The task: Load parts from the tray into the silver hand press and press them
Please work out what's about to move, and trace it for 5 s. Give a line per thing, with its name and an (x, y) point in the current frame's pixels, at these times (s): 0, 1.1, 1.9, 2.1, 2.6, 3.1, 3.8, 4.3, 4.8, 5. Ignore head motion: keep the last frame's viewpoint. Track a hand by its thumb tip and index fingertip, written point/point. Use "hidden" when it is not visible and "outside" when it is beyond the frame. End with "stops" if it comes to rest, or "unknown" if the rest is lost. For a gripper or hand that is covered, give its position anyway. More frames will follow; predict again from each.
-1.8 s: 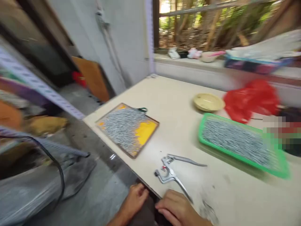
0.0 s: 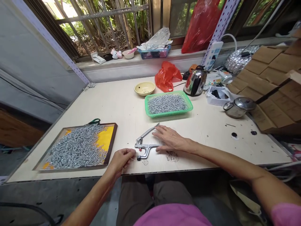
silver hand press pliers: (145, 146) (147, 147) (153, 143) (153, 142) (141, 148) (138, 146) (139, 150) (140, 150) (137, 149) (137, 149)
left hand: (138, 150)/(135, 154) (146, 153)/(138, 159) (155, 144)/(154, 142) (156, 142)/(153, 145) (135, 146)/(133, 147) (128, 147)/(128, 148) (93, 129)/(96, 130) (102, 133)/(105, 134) (102, 138)/(103, 139) (100, 142)/(101, 142)
right hand: (156, 152)/(154, 136) (156, 149)/(156, 133) (156, 145)/(157, 140) (155, 143)/(158, 141) (155, 141)/(158, 138) (155, 134)/(154, 135) (158, 137)/(155, 138) (159, 136)/(155, 139) (144, 135)/(143, 135) (97, 142)/(104, 139)

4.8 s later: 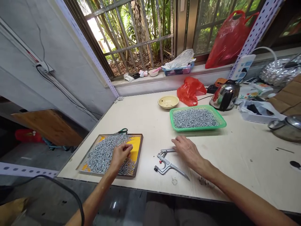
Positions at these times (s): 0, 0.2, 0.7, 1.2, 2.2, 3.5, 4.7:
silver hand press pliers: (167, 163) (167, 163) (167, 163) (167, 160) (168, 161) (173, 163) (168, 167)
small metal pin: (132, 146) (132, 150) (125, 154) (157, 159) (163, 169) hidden hidden
left hand: (133, 146)/(132, 147) (134, 150)/(133, 150) (126, 154)/(123, 153) (160, 158)/(156, 160) (169, 171)/(160, 172) (174, 171)/(174, 156) (191, 183)/(193, 173)
right hand: (173, 147)/(171, 147) (132, 150)/(136, 147) (133, 147)/(131, 143) (181, 173)/(182, 171) (182, 165)/(182, 165) (182, 173)/(179, 156) (179, 147)/(180, 148)

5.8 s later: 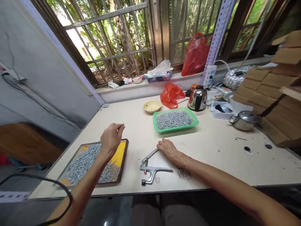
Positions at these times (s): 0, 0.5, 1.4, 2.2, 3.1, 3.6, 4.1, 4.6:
silver hand press pliers: (151, 169) (151, 170) (151, 168) (153, 172) (155, 173) (157, 166) (158, 163) (147, 163)
small metal pin: hidden hidden (146, 175) (148, 181) (149, 180) hidden hidden hidden
left hand: (124, 128)/(124, 127) (122, 151)/(123, 154) (151, 172)/(143, 180) (154, 180)/(146, 185) (157, 182)/(147, 184) (157, 173)/(157, 160) (159, 165)/(157, 162) (158, 169)/(161, 163)
right hand: (161, 149)/(160, 150) (163, 149)/(161, 151) (162, 148)/(161, 149) (165, 150)/(163, 152) (166, 182)/(169, 159) (164, 174)/(166, 161) (163, 163)/(163, 161) (161, 161)/(162, 155)

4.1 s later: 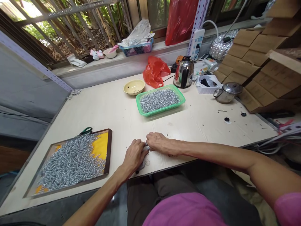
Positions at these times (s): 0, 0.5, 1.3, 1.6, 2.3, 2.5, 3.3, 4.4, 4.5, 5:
silver hand press pliers: (145, 149) (133, 151) (137, 155) (134, 154) (137, 157) (138, 157) (138, 154) (138, 157) stops
left hand: (146, 150)/(145, 148) (146, 154)/(149, 148) (131, 163)/(127, 167) (122, 148)/(122, 151) (92, 156)/(94, 158) (96, 158)/(97, 161) (132, 161)/(129, 167) unknown
right hand: (150, 148)/(150, 145) (148, 147)/(149, 140) (146, 133)/(147, 134) (145, 132)/(145, 133) (148, 133)/(148, 136) (149, 133)/(149, 137) (147, 132)/(147, 134) (147, 142)/(149, 137) (148, 157)/(147, 137) (150, 158)/(149, 141)

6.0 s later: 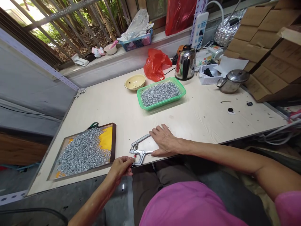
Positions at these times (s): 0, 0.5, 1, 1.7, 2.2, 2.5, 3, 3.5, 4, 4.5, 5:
silver hand press pliers: (141, 152) (140, 152) (141, 152) (147, 140) (145, 138) (139, 148) (141, 146) (137, 145) (138, 146) stops
left hand: (138, 158)/(133, 162) (138, 158)/(133, 162) (137, 158)/(133, 162) (148, 144)/(148, 137) (148, 141)/(146, 134) (157, 149)/(157, 142) (135, 152)/(132, 158) (121, 146)/(123, 150) (96, 123)/(98, 124) (102, 134)/(104, 136) (126, 150)/(126, 153)
right hand: (152, 156)/(152, 136) (154, 137)/(154, 135) (154, 157)/(154, 138) (153, 143)/(152, 137) (152, 141)/(150, 133) (150, 129)/(151, 129) (147, 126)/(148, 127) (145, 125)/(146, 126) (147, 126)/(148, 128) stops

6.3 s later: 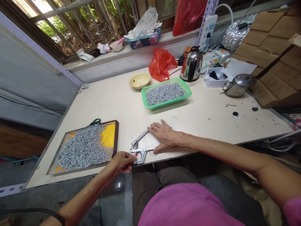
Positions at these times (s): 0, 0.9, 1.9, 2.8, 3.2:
silver hand press pliers: (142, 150) (148, 145) (138, 148) (140, 147) (141, 144)
left hand: (141, 159)/(134, 162) (148, 149)/(150, 141) (154, 150)/(157, 145) (132, 151)/(130, 154) (130, 110)/(130, 114)
right hand: (153, 154)/(149, 129) (153, 150)/(154, 142) (153, 130)/(154, 131) (154, 127)/(153, 127) (156, 126)/(155, 127)

